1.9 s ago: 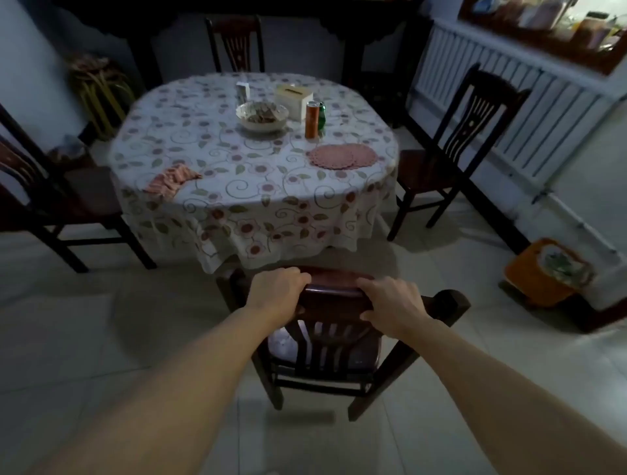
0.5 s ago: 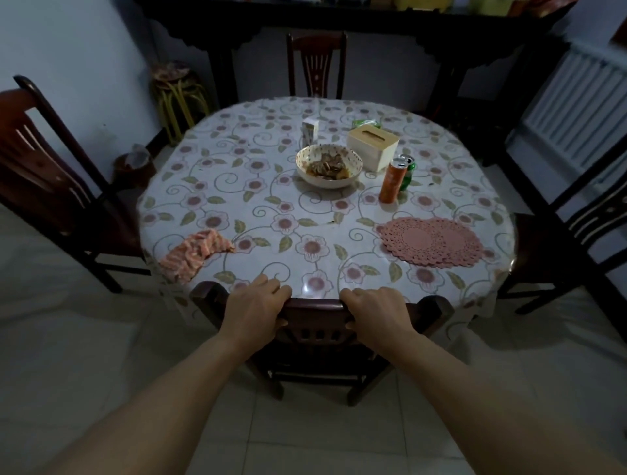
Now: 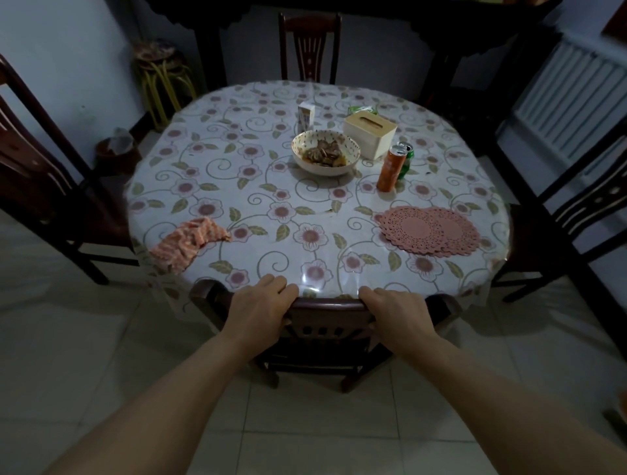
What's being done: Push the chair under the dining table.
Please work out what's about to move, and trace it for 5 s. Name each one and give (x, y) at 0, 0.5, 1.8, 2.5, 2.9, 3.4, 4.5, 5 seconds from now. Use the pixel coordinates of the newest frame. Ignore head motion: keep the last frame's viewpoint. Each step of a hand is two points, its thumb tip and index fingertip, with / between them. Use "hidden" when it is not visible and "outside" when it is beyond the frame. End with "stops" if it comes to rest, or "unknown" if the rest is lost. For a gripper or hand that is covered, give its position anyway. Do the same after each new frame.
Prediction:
dark wooden dining chair: (318, 338) (329, 311) (303, 297) stops
dark wooden dining chair: (54, 191) (54, 191) (54, 191) (54, 191) (54, 191) (54, 191) (66, 177) (81, 172)
left hand: (284, 326)/(286, 302) (300, 299)/(300, 277) (52, 259)/(46, 206) outside outside outside outside outside/(10, 63)
right hand: (383, 336)/(373, 314) (392, 317)/(381, 283) (123, 238)/(140, 178) outside outside outside outside outside

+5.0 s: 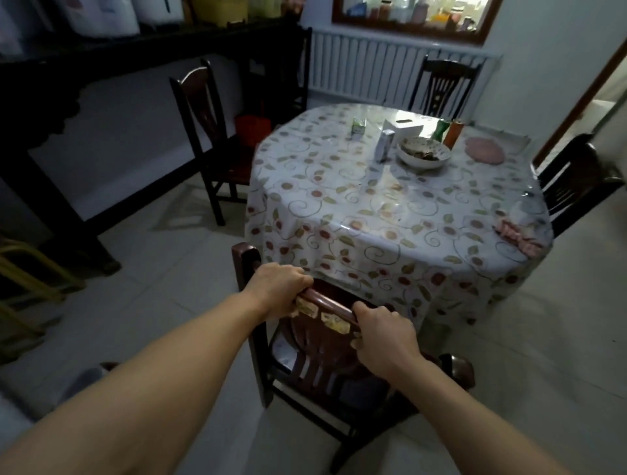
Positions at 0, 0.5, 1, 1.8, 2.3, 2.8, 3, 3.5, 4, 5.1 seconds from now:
dark wooden dining chair: (328, 357) (349, 308) (340, 281) (321, 307) (323, 317) (328, 317) (337, 314) (336, 310) stops
left hand: (304, 301)/(307, 287) (342, 223)/(350, 203) (318, 207)/(322, 189) (296, 250)/(300, 235) (290, 257)/(293, 247) (286, 270)/(292, 258) (305, 277)/(308, 257) (303, 263)/(308, 248) (304, 246)/(310, 238) (311, 255)/(316, 227)
right hand: (352, 330)/(353, 311) (386, 250)/(399, 225) (362, 219)/(371, 200) (337, 299)/(342, 269) (366, 293)/(368, 271) (389, 281)/(385, 278) (408, 277)/(403, 273) (404, 269)/(400, 266) (386, 270)/(385, 262) (357, 277)/(380, 237)

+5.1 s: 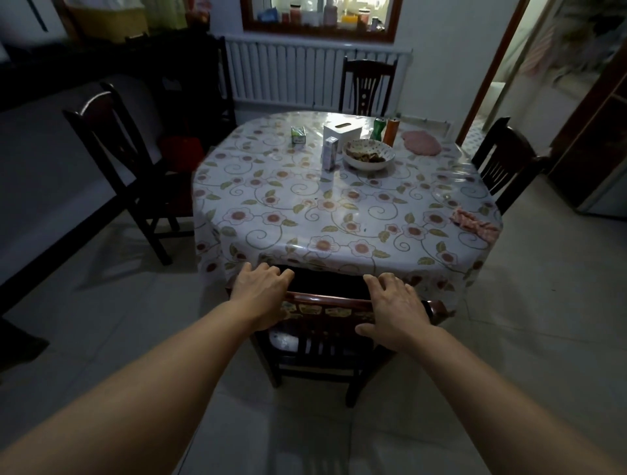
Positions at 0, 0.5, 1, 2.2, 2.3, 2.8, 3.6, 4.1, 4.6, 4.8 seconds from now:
dark wooden dining chair: (321, 338) (185, 111) stops
dark wooden dining chair: (142, 176) (142, 176) (142, 176) (116, 145) (118, 146) (131, 146) (153, 128) (178, 122) (189, 117) (192, 123)
left hand: (292, 308)/(291, 271) (247, 246)/(233, 232) (158, 191)/(155, 174) (62, 91)/(75, 84) (62, 90)/(78, 85) (89, 99)/(103, 97) (151, 83)/(156, 84) (181, 86)/(188, 80) (198, 96)/(205, 89) (192, 110)/(197, 101)
right hand: (352, 322)/(364, 269) (285, 253)/(298, 222) (195, 193)/(205, 167) (92, 101)/(101, 96) (91, 97)/(99, 94) (76, 106)/(100, 104) (141, 91)/(149, 87) (177, 93)/(189, 89) (189, 99)/(200, 95) (187, 109)/(195, 107)

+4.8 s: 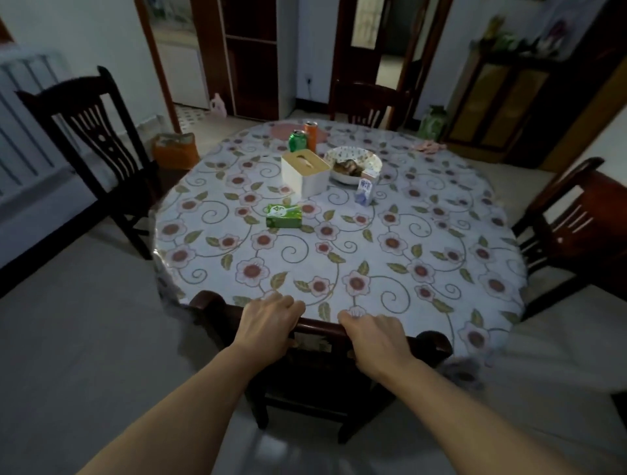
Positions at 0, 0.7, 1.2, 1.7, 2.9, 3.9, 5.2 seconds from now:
dark wooden dining chair: (313, 367) (331, 371) (338, 363) (333, 367) stops
dark wooden dining chair: (108, 162) (108, 162) (108, 162) (108, 162) (108, 162) (108, 162) (111, 131)
left hand: (280, 363)/(286, 331) (286, 358)/(301, 343) (296, 351)/(310, 334) (320, 339)/(318, 298) (54, 211)/(59, 191) outside/(13, 86) (85, 88)/(94, 86)
right hand: (361, 337)/(344, 319) (387, 355)/(364, 324) (390, 348)/(370, 324) (360, 362)/(360, 298) (90, 220)/(120, 188) (19, 109)/(44, 97) (64, 90)/(74, 87)

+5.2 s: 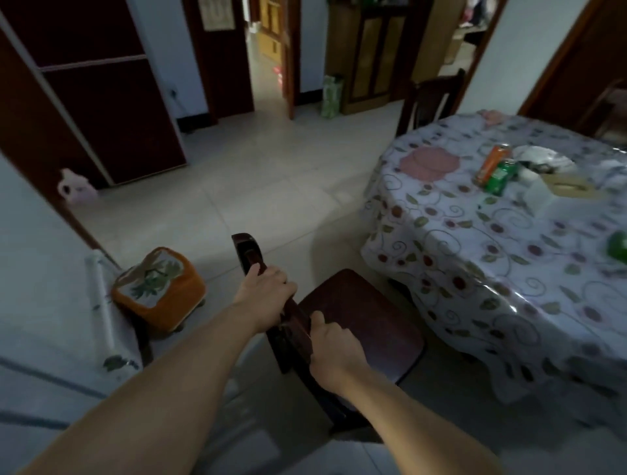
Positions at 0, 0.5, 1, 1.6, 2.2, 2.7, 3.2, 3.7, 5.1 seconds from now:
dark wooden dining chair: (323, 338) (356, 305) (397, 281) (416, 306) (424, 309) (421, 307) (420, 306) (417, 327) (417, 327)
left hand: (288, 310)/(289, 292) (359, 246)/(359, 227) (404, 199)/(413, 182) (395, 248)/(416, 234) (408, 250)/(428, 242) (408, 249)/(428, 238) (436, 250)/(447, 232) (457, 240)/(459, 225) (402, 121)/(406, 115)
right hand: (317, 350)/(312, 326) (384, 266)/(398, 254) (443, 232)/(461, 217) (461, 270)/(466, 262) (487, 283)/(491, 273) (472, 307)/(482, 287) (461, 280)/(498, 256) (487, 279)/(530, 253) (420, 143)/(445, 135)

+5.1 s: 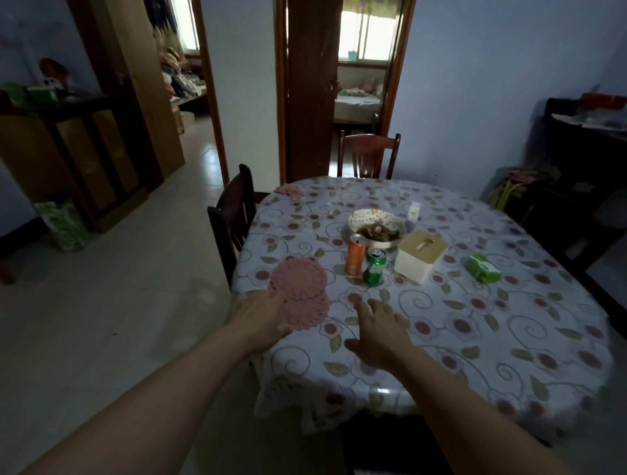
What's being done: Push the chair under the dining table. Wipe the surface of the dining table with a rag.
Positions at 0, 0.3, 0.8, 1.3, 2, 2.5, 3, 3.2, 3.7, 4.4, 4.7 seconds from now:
pink striped rag: (290, 192) (290, 192) (290, 192) (290, 192) (290, 192) (291, 189) (316, 160) (321, 161) (356, 186) (354, 196) (371, 205)
left hand: (296, 323)/(287, 302) (279, 260)/(274, 247) (236, 201)/(241, 191) (247, 164)/(254, 158) (273, 156)/(279, 155) (299, 163)/(307, 164) (314, 157)/(327, 157) (325, 156)/(326, 156) (355, 176)/(361, 178) (367, 187)/(373, 194) (367, 189)/(374, 194)
right hand: (342, 338)/(355, 300) (303, 279)/(316, 252) (249, 223)/(268, 208) (256, 180)/(271, 172) (276, 176)/(289, 173) (294, 184)/(294, 188) (317, 156)/(318, 153) (322, 158)/(324, 154) (360, 182)/(360, 181) (347, 188)/(352, 192) (362, 201)/(374, 199)

